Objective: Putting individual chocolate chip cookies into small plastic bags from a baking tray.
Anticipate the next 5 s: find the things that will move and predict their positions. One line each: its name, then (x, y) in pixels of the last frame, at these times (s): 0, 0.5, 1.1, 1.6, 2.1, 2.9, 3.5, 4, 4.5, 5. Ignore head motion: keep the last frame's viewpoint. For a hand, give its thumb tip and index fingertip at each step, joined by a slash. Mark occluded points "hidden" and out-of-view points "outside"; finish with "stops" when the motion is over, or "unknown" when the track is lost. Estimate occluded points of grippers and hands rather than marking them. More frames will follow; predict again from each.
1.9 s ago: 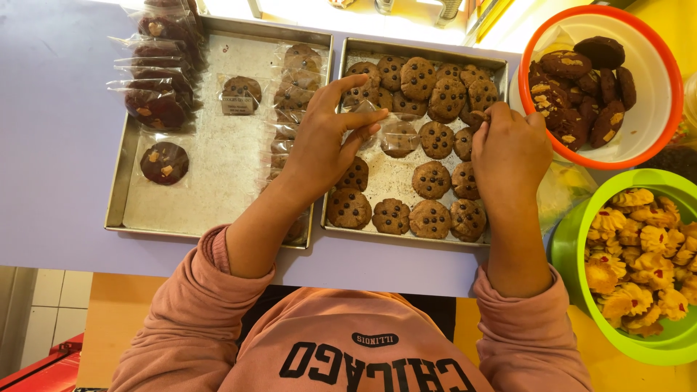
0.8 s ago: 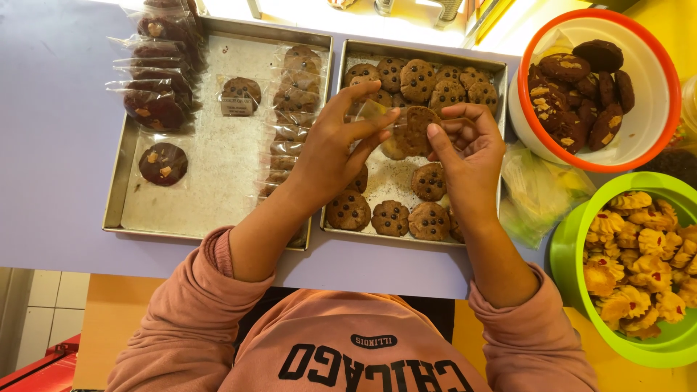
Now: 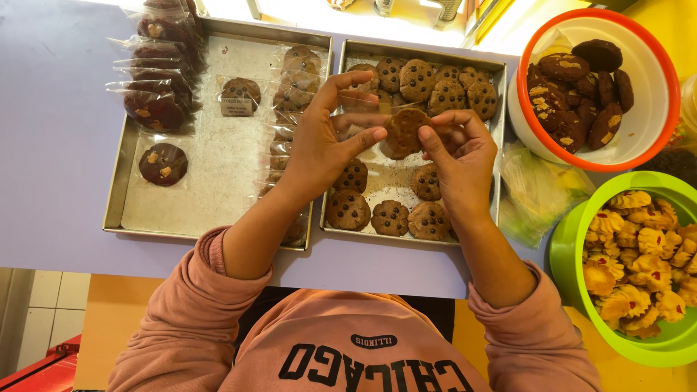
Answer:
chocolate chip cookie: (407, 132) (396, 141) (391, 143) (388, 135) (380, 135) (373, 163) (386, 146) (385, 158) (395, 175) (390, 148)
small clear plastic bag: (379, 118) (382, 118) (387, 127) (388, 127) (384, 129) (384, 169) (388, 147) (387, 158) (401, 170) (393, 143)
left hand: (386, 134)/(369, 78) (384, 127)/(360, 71) (380, 125)/(365, 85) (360, 113)/(371, 99) (377, 123)/(376, 119) (377, 120)/(395, 139) (382, 121)/(386, 130) (392, 138)/(393, 150) (400, 147)/(398, 162) (388, 128)/(392, 137)
right hand: (421, 128)/(435, 125) (409, 136)/(424, 126) (408, 138)/(423, 123) (408, 138)/(424, 122) (411, 138)/(424, 120) (394, 164)/(396, 157) (450, 115)/(421, 121) (402, 158)/(424, 114) (490, 111)/(488, 98) (412, 133)/(429, 105)

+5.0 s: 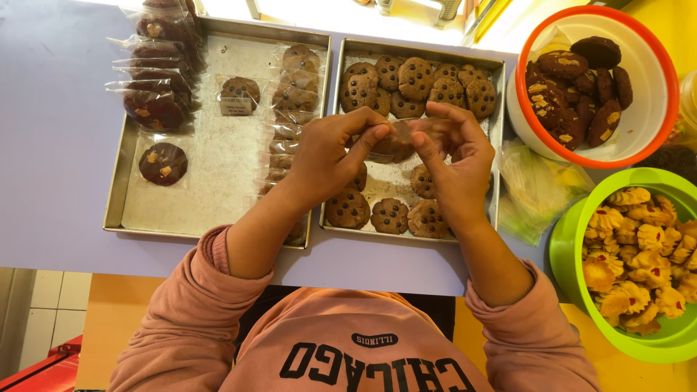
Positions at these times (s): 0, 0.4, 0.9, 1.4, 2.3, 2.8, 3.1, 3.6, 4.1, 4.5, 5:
chocolate chip cookie: (389, 146) (389, 138) (396, 130) (405, 128) (410, 127) (412, 129) (410, 130) (416, 128) (397, 144) stops
small clear plastic bag: (392, 142) (392, 134) (396, 129) (404, 126) (406, 124) (409, 125) (408, 126) (414, 126) (391, 141) stops
left hand: (386, 126)/(391, 135) (380, 116)/(385, 124) (380, 116)/(382, 119) (391, 122)/(388, 130) (385, 129)/(375, 141) (384, 128)/(375, 145) (382, 128)/(372, 147) (383, 126)/(366, 118) (389, 134)/(377, 82) (387, 129)/(392, 101) (383, 126)/(386, 113)
right hand: (411, 131)/(428, 103) (409, 136)/(410, 131) (430, 128)/(416, 126) (433, 128)/(425, 134) (429, 138)/(426, 158) (431, 135)/(429, 161) (431, 141)/(434, 159) (432, 139)/(440, 162) (413, 151)/(417, 171) (403, 138)/(414, 125) (392, 145)/(406, 126)

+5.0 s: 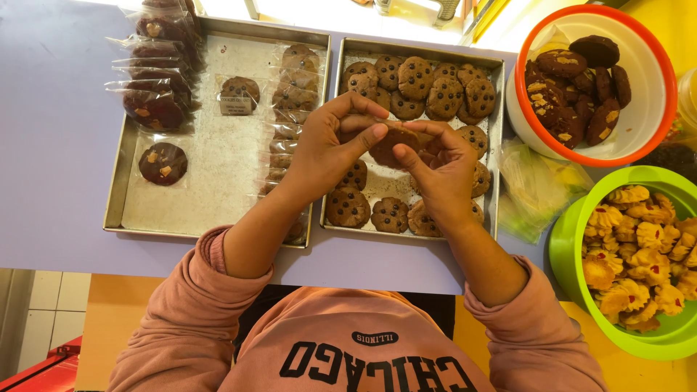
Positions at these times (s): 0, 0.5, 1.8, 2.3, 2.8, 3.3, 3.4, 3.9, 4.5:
chocolate chip cookie: (394, 145) (407, 131) (397, 129) (385, 129) (222, 128) (238, 116) (244, 120) (245, 129) (245, 129)
small clear plastic bag: (392, 143) (402, 130) (392, 129) (381, 130) (217, 129) (236, 116) (245, 120) (245, 129) (245, 129)
left hand: (384, 125)/(386, 112) (364, 104)/(359, 93) (375, 116)/(376, 90) (374, 112)/(372, 114) (199, 110)/(195, 115) (209, 125)/(212, 85) (219, 136)/(233, 74) (248, 69)/(261, 42) (304, 57)/(293, 63)
right hand: (392, 144)/(406, 125) (413, 136)/(428, 126) (407, 139)/(437, 110) (403, 142)/(443, 109) (414, 140)/(440, 116) (418, 141)/(442, 117) (415, 141)/(439, 119) (414, 145)/(435, 120) (399, 155)/(417, 128)

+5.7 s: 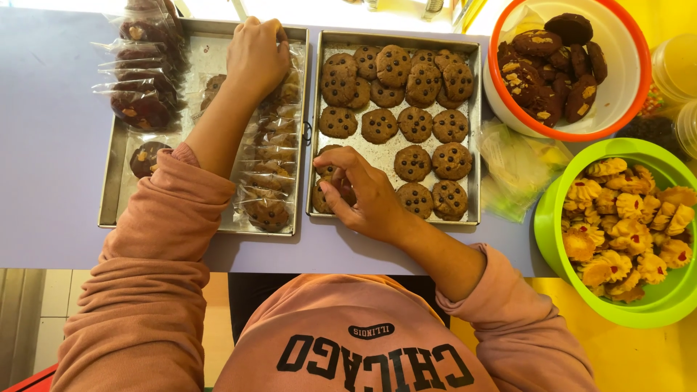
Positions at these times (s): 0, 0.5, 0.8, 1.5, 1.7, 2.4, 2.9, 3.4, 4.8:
row of bagged chocolate chip cookies: (277, 133) (274, 131) (271, 137) (269, 132) (270, 119) (277, 65) (271, 57) (274, 52) (272, 65)
bagged chocolate chip cookie: (268, 213) (268, 213) (258, 214) (246, 185) (245, 167) (255, 97) (252, 94) (257, 92) (265, 115)
left hand: (283, 41)/(280, 44) (274, 46)/(281, 53) (292, 54)/(266, 73) (289, 88)/(281, 96) (289, 77)/(275, 82) (287, 27)/(281, 17) outside (213, 10)/outside (199, 131)/(211, 102)
right hand: (323, 185)/(319, 166) (321, 187)/(312, 171) (272, 214)/(261, 210) (247, 188)/(236, 198) (244, 168)/(243, 182) (251, 98)/(237, 104) (260, 95)/(247, 98) (271, 100)/(252, 94) (313, 92)/(318, 56)

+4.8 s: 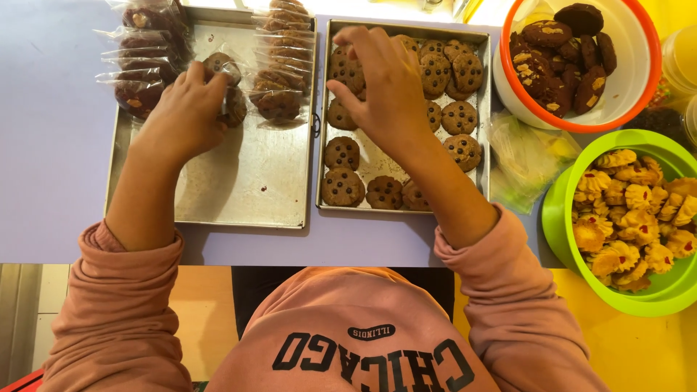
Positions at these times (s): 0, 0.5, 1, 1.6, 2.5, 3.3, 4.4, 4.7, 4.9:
chocolate chip cookie: (232, 108) (234, 116) (230, 115) (233, 140) (267, 187) stops
small clear plastic bag: (231, 108) (234, 116) (230, 115) (230, 140) (262, 188) stops
bagged chocolate chip cookie: (278, 103) (278, 103) (277, 136) (277, 136) (280, 142) (279, 160) (278, 155) (278, 156) (274, 141)
left hand: (207, 124)/(219, 95) (243, 142)/(214, 92) (238, 135)/(213, 106) (240, 154)/(227, 147) (269, 151)/(253, 133) (271, 162)/(269, 133) (272, 169)/(268, 148) (265, 160)/(266, 151) (249, 148)/(245, 111)
right hand: (327, 85)/(333, 47) (324, 111)/(324, 84) (293, 126)/(283, 126) (275, 148)/(286, 110) (284, 164)/(289, 123) (287, 166)/(284, 139) (291, 137)/(290, 142) (283, 163)/(296, 150) (284, 149)/(293, 140)

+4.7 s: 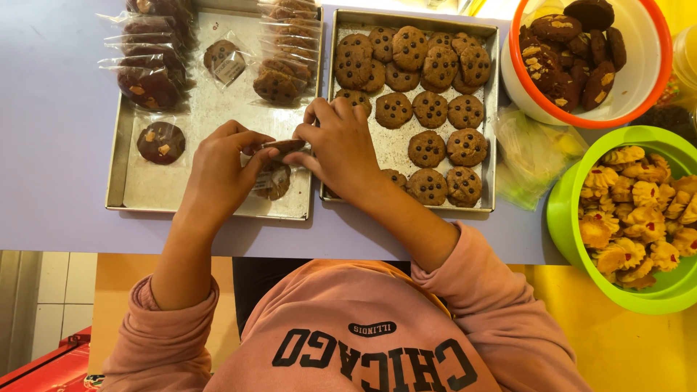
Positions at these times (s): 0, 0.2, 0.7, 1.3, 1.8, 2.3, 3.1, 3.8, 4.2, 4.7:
bagged chocolate chip cookie with label: (224, 60) (224, 60) (224, 60) (224, 60) (224, 60) (232, 60) (239, 63) (209, 59) (275, 118) (282, 98)
bagged chocolate chip cookie: (283, 147) (279, 132) (279, 97) (287, 96) (299, 96) (285, 95) (286, 88) (287, 75) stops
left hand: (269, 151)/(271, 142) (253, 139)/(250, 101) (258, 100)/(256, 99) (240, 101)/(242, 63) (269, 114)/(294, 50) (235, 78)/(222, 34) (243, 75)/(224, 33) (236, 90)/(202, 48) (272, 136)/(270, 121) (286, 121)/(268, 80)
right hand: (287, 155)/(301, 142) (289, 141)/(298, 132) (293, 110)/(298, 90) (299, 108)/(314, 88) (299, 107)/(316, 88) (294, 111)/(302, 69) (297, 110)/(298, 71) (296, 109)/(297, 74) (307, 87)/(307, 63) (295, 119)/(293, 94)

